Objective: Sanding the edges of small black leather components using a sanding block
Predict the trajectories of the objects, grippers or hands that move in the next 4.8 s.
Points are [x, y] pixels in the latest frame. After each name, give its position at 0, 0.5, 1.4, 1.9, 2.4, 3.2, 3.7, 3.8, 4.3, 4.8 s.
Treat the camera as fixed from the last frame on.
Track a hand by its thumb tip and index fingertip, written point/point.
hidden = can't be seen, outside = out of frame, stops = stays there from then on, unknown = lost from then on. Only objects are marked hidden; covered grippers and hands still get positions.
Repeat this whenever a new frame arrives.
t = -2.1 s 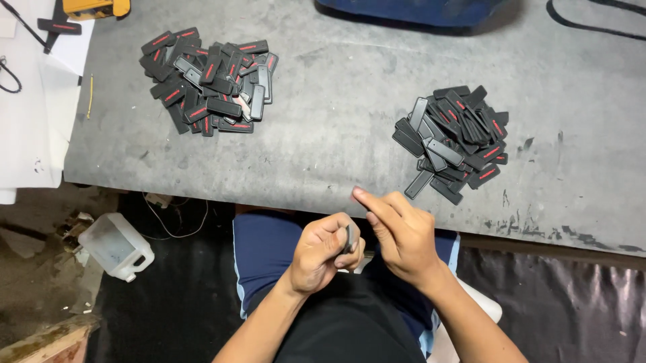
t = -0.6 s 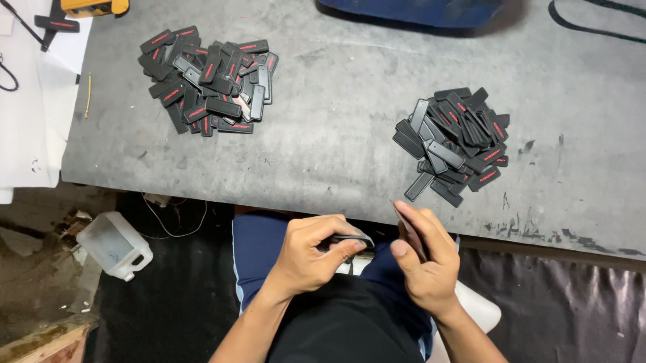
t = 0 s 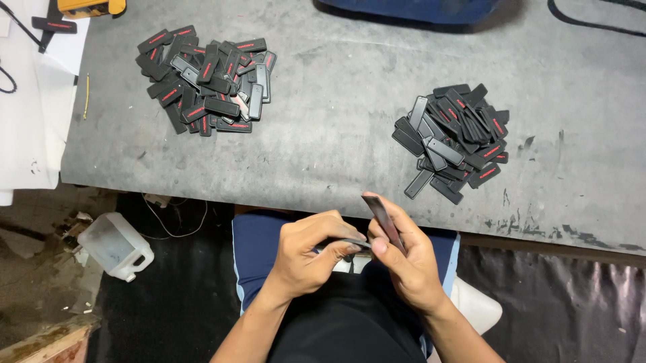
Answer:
brown sanding strip: [385, 223] [396, 229] [354, 257] [378, 199] [370, 205] [390, 194] [403, 220] [402, 224] [399, 229] [408, 242]
black leather tag with red lettering: [351, 243] [350, 238] [339, 223] [343, 238] [343, 238] [354, 255] [357, 251] [358, 251] [359, 257] [371, 244]
left hand: [357, 239]/[359, 240] [368, 246]/[358, 236] [331, 193]/[352, 213] [342, 204]/[347, 240] [343, 203]/[350, 234] [355, 220]/[360, 258] [349, 246]/[362, 257] [349, 248]/[362, 258] [355, 259]/[371, 251] [351, 227]/[355, 233]
right hand: [376, 240]/[367, 197] [372, 240]/[385, 200] [352, 271]/[339, 254] [379, 203]/[371, 183] [348, 227]/[367, 173] [372, 209]/[391, 163] [386, 236]/[400, 185] [383, 241]/[400, 188] [390, 244]/[392, 207] [378, 254]/[404, 215]

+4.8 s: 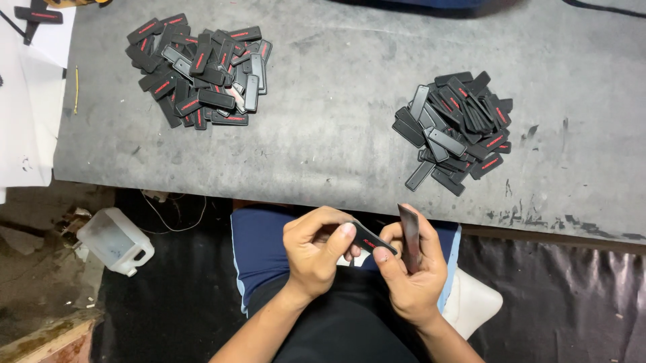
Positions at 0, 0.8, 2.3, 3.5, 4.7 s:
brown sanding strip: [410, 237] [408, 229] [414, 223] [443, 194] [401, 203]
black leather tag with red lettering: [371, 240] [373, 236] [369, 226] [221, 106] [221, 106]
black leather tag with red lettering: [446, 142] [446, 142] [446, 142] [446, 142] [381, 190]
left hand: [352, 223]/[356, 229] [349, 211]/[356, 229] [342, 205]/[340, 224] [307, 138]/[312, 134] [369, 167]/[382, 181]
right hand: [379, 250]/[405, 210] [385, 243]/[399, 202] [405, 244]/[410, 200] [437, 199]/[436, 183] [382, 205]/[374, 197]

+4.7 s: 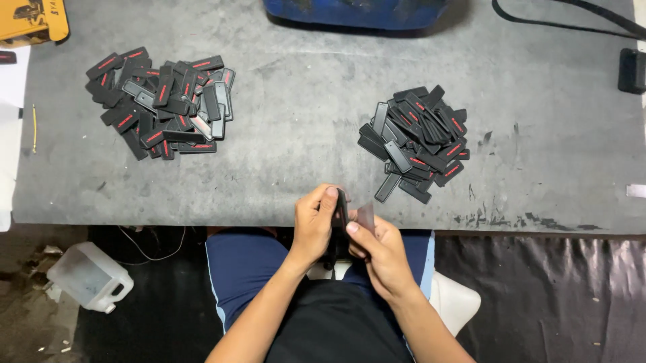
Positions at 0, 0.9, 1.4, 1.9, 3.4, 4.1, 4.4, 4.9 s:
brown sanding strip: [365, 220] [327, 229] [327, 248] [326, 251] [316, 251] [317, 254] [320, 248] [317, 257]
black leather tag with red lettering: [341, 212] [309, 245] [310, 238] stops
left hand: [331, 187]/[347, 200] [316, 209]/[331, 220] [317, 207]/[325, 227] [319, 204]/[325, 224] [318, 203]/[322, 219] [317, 201]/[323, 222] stops
right hand: [347, 224]/[340, 215] [330, 232]/[318, 214] [323, 261]/[309, 241] [324, 265]/[309, 246] [324, 260]/[303, 245] [318, 271]/[302, 252] [324, 259]/[306, 244] [324, 271]/[303, 253]

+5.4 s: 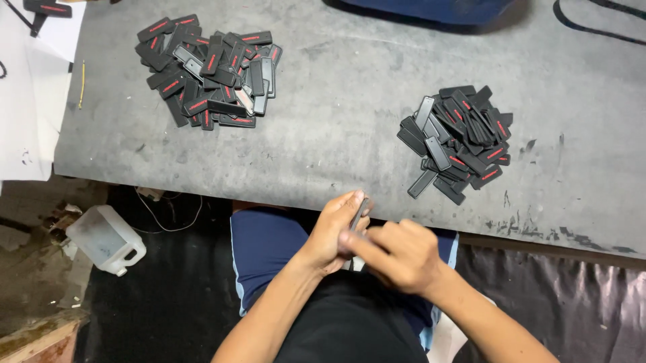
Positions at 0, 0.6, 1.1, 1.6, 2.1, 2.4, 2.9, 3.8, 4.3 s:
brown sanding strip: [359, 242] [374, 211] [373, 210] [411, 174] [390, 196] [402, 185] [403, 214] [393, 214] [391, 222]
black leather tag with red lettering: [357, 217] [353, 228] [351, 227] [359, 230] [358, 234] [359, 240] [352, 226] [376, 227] [372, 215]
left hand: [361, 191]/[365, 212] [362, 189]/[364, 213] [359, 187]/[364, 209] [365, 194]/[370, 219] [362, 196]/[371, 220] [363, 202]/[375, 222] [345, 188]/[359, 209] [376, 218]/[374, 220] [377, 219]/[379, 222]
right hand: [363, 253]/[349, 237] [376, 220]/[368, 197] [373, 228]/[362, 198] [409, 182]/[402, 151] [353, 239]/[399, 165] [374, 205]/[414, 152] [390, 233]/[412, 181] [392, 226]/[388, 195] [398, 230]/[385, 204]

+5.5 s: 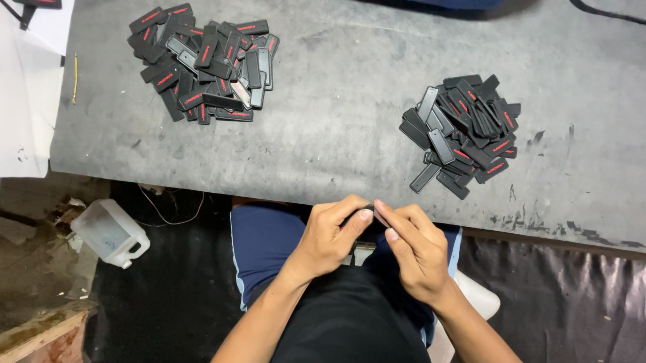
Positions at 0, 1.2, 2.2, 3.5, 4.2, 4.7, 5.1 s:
brown sanding strip: [386, 220] [386, 223] [379, 232] [401, 221] [415, 236] [366, 245] [372, 222]
black leather tag with red lettering: [365, 212] [364, 210] [353, 217] [357, 230] [367, 214] [353, 219] [353, 231]
left hand: [369, 213]/[376, 217] [365, 207]/[368, 216] [359, 219]/[366, 218] [356, 233]/[365, 232] [350, 197]/[355, 206] [354, 189]/[350, 219] [357, 195]/[367, 214]
right hand: [393, 232]/[382, 203] [393, 233]/[384, 207] [384, 238]/[374, 214] [387, 238]/[391, 184] [382, 242]/[410, 205] [365, 258]/[354, 238] [371, 236]/[363, 217]

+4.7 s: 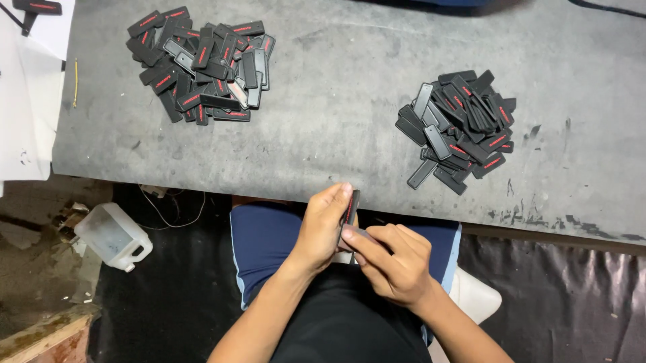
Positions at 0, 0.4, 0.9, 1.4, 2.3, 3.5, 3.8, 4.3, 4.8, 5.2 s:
brown sanding strip: [361, 240] [368, 217] [368, 210] [357, 232] [366, 206] [367, 201] [365, 203] [365, 213] [362, 213] [352, 236]
left hand: [350, 185]/[346, 215] [353, 192]/[364, 211] [355, 192]/[363, 211] [353, 184]/[361, 205] [351, 186]/[359, 204] [353, 183]/[363, 207] [352, 183]/[361, 204] [349, 181]/[356, 205] stops
right hand: [361, 253]/[350, 233] [367, 231]/[359, 213] [369, 218]/[360, 200] [359, 242]/[344, 226] [369, 213]/[358, 196] [366, 214]/[358, 194] [365, 217]/[355, 196] [367, 221]/[354, 208] [365, 224]/[352, 206] [356, 243]/[335, 233]

